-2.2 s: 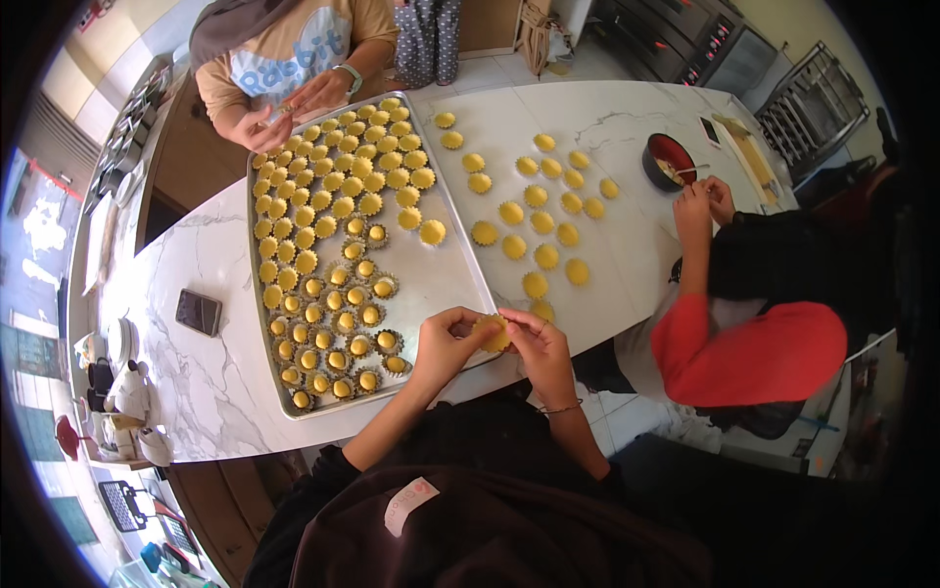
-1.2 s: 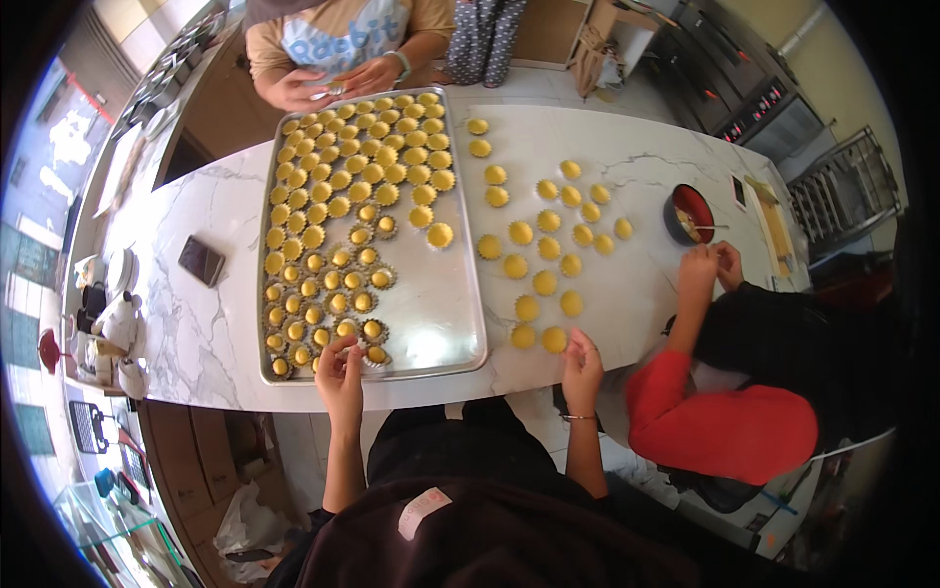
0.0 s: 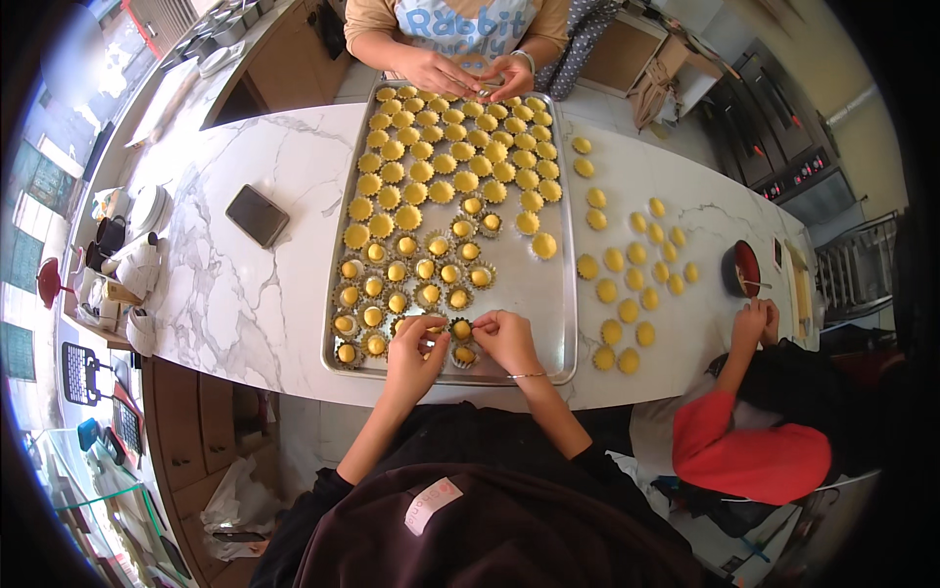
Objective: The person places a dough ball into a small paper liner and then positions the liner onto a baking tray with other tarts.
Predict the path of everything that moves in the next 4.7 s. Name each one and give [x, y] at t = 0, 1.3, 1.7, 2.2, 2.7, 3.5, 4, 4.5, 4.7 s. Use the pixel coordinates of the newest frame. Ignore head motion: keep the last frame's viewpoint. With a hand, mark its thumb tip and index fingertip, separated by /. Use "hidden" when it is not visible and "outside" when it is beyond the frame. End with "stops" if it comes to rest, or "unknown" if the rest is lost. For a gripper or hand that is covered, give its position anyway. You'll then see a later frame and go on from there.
fluted tart mold with yellow dough: [461, 329] [530, 340] stops
left hand: [445, 336]/[441, 323] [531, 342]/[530, 332] [527, 351]/[526, 328] [528, 346]/[530, 322] [528, 343]/[530, 324] stops
right hand: [474, 330]/[477, 327] [534, 342]/[532, 329] [537, 344]/[535, 332] [540, 340]/[539, 328] [540, 335]/[536, 324] [540, 334]/[541, 323] [540, 333]/[538, 323] stops

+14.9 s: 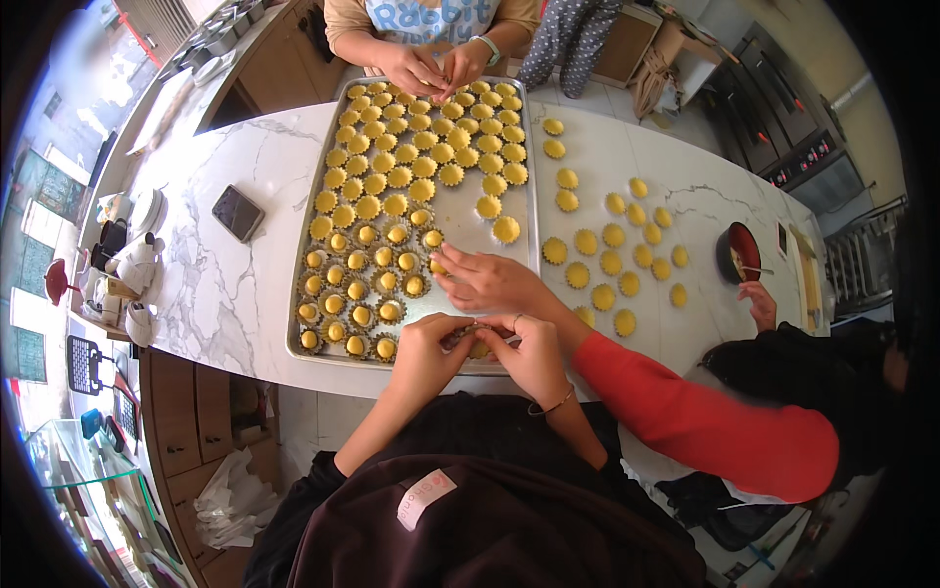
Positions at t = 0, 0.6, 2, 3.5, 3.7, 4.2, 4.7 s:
fluted tart mold with yellow dough: [477, 341] [470, 343] [474, 335] [462, 338] [457, 334] [448, 329] [441, 323]
left hand: [473, 338]/[469, 322] [465, 335]/[462, 324] [466, 334]/[463, 321] [456, 339]/[454, 316] [451, 335]/[450, 312] [440, 330]/[439, 310] [435, 327]/[433, 306]
right hand: [482, 333]/[481, 319] [477, 336]/[473, 323] [475, 337]/[473, 321] [465, 326]/[467, 318] [459, 325]/[463, 314] [452, 321]/[453, 311] [447, 324]/[445, 309]

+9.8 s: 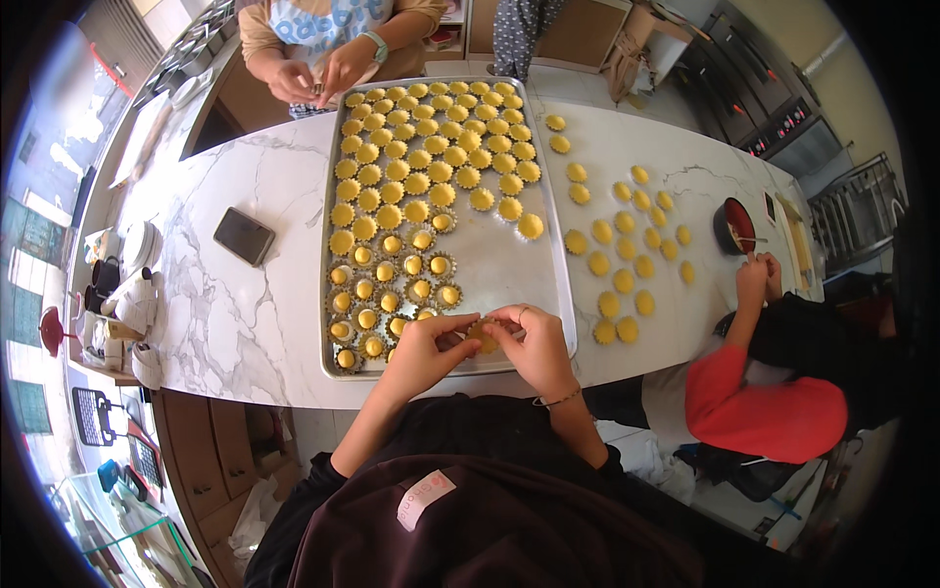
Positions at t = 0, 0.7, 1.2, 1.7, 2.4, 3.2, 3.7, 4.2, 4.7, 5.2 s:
fluted tart mold with yellow dough: [483, 337] [480, 327] [488, 320] [493, 332] [499, 330] [503, 327] [518, 337] [546, 315] [533, 267] [535, 266]
left hand: [475, 346]/[476, 319] [467, 321]/[467, 311] [464, 314]/[468, 292] [471, 318]/[484, 307] [479, 345]/[485, 304] [473, 327]/[473, 292] [516, 328]/[510, 323] [535, 309]/[524, 279] [420, 312]/[408, 297] [478, 363]/[454, 346]
right hand: [487, 327]/[491, 316] [497, 317]/[483, 314] [506, 309]/[486, 305] [513, 324]/[494, 320] [522, 322]/[501, 317] [523, 324]/[505, 308] [533, 332]/[517, 317] [554, 307]/[542, 299] [545, 264]/[543, 252] [562, 331]/[558, 315]

